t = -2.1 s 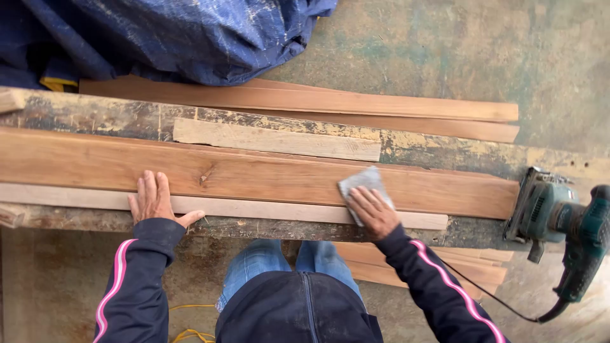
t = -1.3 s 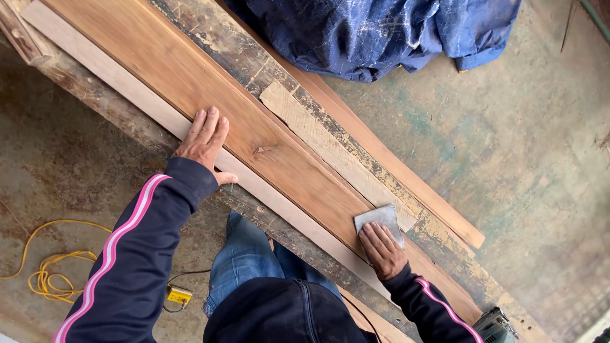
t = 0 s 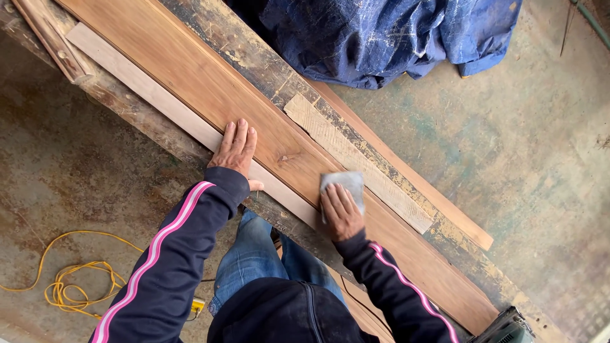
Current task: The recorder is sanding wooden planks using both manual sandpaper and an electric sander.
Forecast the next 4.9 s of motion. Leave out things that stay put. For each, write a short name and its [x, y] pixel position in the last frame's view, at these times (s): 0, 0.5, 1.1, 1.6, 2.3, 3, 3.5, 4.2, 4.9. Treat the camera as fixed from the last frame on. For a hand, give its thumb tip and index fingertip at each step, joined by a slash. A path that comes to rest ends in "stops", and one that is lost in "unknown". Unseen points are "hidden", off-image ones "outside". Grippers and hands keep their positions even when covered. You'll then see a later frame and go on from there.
gray sandpaper sheet: [342, 193] [322, 224] [362, 220] [305, 156] [348, 185] [403, 238] [356, 192] [395, 246] [412, 274]
left hand: [259, 187]/[252, 128] [304, 214]/[305, 204] [263, 193]/[246, 137] [265, 191]/[250, 136] [267, 191]/[250, 137] [267, 192]/[252, 139] [275, 192]/[263, 134] stops
right hand: [326, 208]/[324, 191] [337, 212]/[331, 208] [364, 240]/[354, 220] [306, 179]/[299, 156] [346, 203]/[337, 184] [398, 251]/[395, 230] [345, 212]/[349, 187] [381, 253]/[393, 235] [401, 262]/[412, 258]

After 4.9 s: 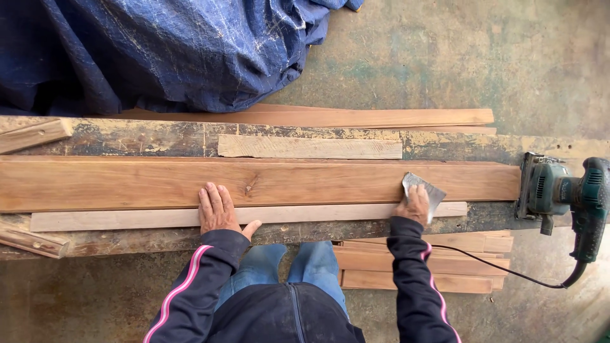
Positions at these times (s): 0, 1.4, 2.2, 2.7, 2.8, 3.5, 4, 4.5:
gray sandpaper sheet: [422, 195] [318, 199] [441, 181] [385, 211] [379, 207] [385, 186] [305, 184] [279, 182]
left hand: [260, 223]/[218, 186] [260, 224]/[219, 185] [260, 226]/[218, 188] [366, 214]/[364, 202] [359, 209]/[361, 205] [263, 206]/[214, 185] [248, 214]/[199, 186] [245, 205]/[195, 180]
right hand: [407, 193]/[412, 184] [325, 219]/[309, 199] [431, 190]/[432, 176] [401, 200]/[394, 194] [412, 198]/[407, 176] [388, 210]/[375, 198] [312, 205]/[294, 189] [273, 198]/[264, 177]

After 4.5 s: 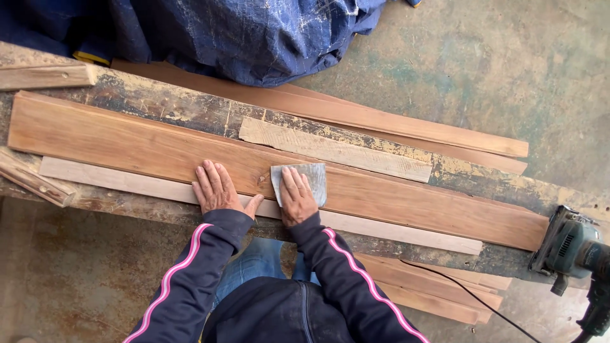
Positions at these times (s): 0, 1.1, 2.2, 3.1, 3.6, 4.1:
gray sandpaper sheet: [299, 184] [438, 213] [547, 243] [466, 229] [464, 222] [480, 139]
teal electric sander: [579, 251] [579, 251] [579, 251] [590, 250] [580, 253] [522, 234]
left hand: [260, 197]/[215, 163] [381, 220]/[375, 182] [457, 251]/[469, 225] [454, 239]/[468, 231] [444, 233]/[458, 223] [475, 161]/[473, 158]
right hand: [290, 198]/[285, 176] [424, 229]/[428, 206] [534, 244]/[543, 232] [606, 275]/[604, 279] [585, 280]/[590, 284] [562, 275]/[566, 263]

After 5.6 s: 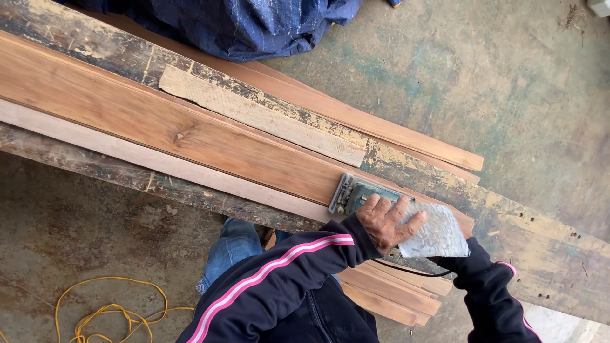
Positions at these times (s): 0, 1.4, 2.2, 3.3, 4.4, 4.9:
gray sandpaper sheet: [433, 232] [306, 142] [278, 123] [384, 166] [462, 212] [433, 185]
teal electric sander: [381, 208] [289, 179] [268, 167] [359, 199] [427, 232] [406, 224]
left hand: [407, 230]/[424, 213] [281, 152]/[290, 135] [254, 136]/[260, 117] [354, 176]/[368, 159] [430, 220]/[440, 201] [412, 187]/[404, 188]
right hand: [427, 231]/[425, 216] [308, 208]/[315, 188] [289, 199]/[295, 178] [371, 226]/[381, 207] [439, 257]/[443, 238] [424, 250]/[426, 232]

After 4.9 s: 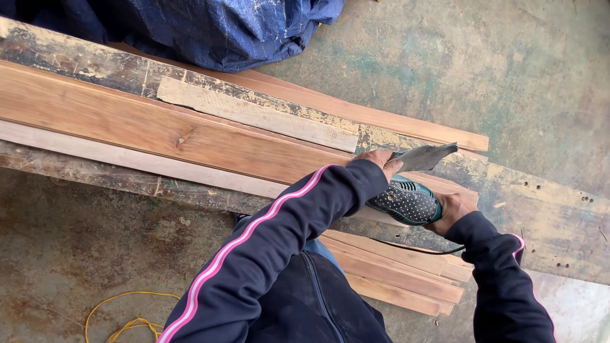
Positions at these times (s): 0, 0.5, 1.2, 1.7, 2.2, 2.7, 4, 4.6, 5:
gray sandpaper sheet: [423, 157] [404, 161] [334, 145] [280, 127] [243, 107] [291, 125] [457, 183] [460, 161] [414, 146]
teal electric sander: [402, 199] [376, 196] [317, 186] [269, 175] [240, 163] [280, 174] [425, 215] [428, 196] [389, 183]
left hand: [403, 162]/[396, 164] [380, 171]/[385, 164] [312, 158]/[317, 146] [258, 139]/[262, 129] [222, 122]/[226, 112] [270, 137]/[273, 126] [432, 199]/[435, 184] [431, 179]/[437, 163] [386, 163]/[391, 146]
right hand: [422, 223]/[423, 205] [395, 219]/[398, 202] [341, 205]/[347, 193] [291, 193]/[296, 177] [259, 184]/[271, 167] [301, 193]/[306, 175] [444, 238]/[451, 221] [446, 218]/[452, 202] [412, 205]/[413, 187]

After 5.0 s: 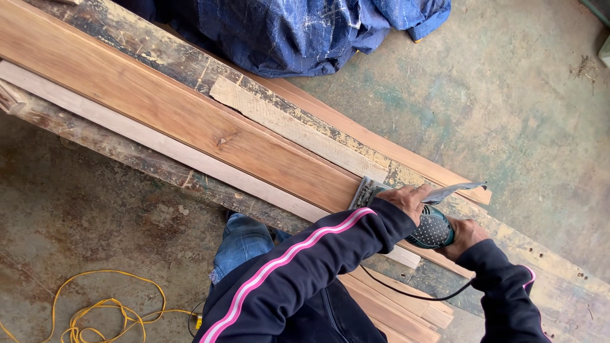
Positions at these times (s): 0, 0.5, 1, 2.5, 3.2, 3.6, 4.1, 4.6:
gray sandpaper sheet: [452, 191] [369, 144] [288, 97] [432, 185] [476, 218] [444, 204] [361, 152] [408, 180]
teal electric sander: [417, 221] [350, 185] [279, 151] [400, 225] [436, 246] [407, 233] [340, 195] [379, 219]
left hand: [420, 202]/[429, 187] [344, 160]/[350, 144] [266, 110]/[270, 100] [403, 202]/[408, 186] [445, 235]/[447, 217] [413, 221]/[419, 200] [332, 174]/[340, 153] [375, 202]/[386, 179]
right hand: [434, 247]/[436, 229] [369, 210]/[374, 192] [297, 171]/[305, 157] [416, 251]/[420, 234] [449, 268]/[453, 248] [425, 257]/[427, 240] [359, 216]/[363, 202] [395, 243]/[397, 223]

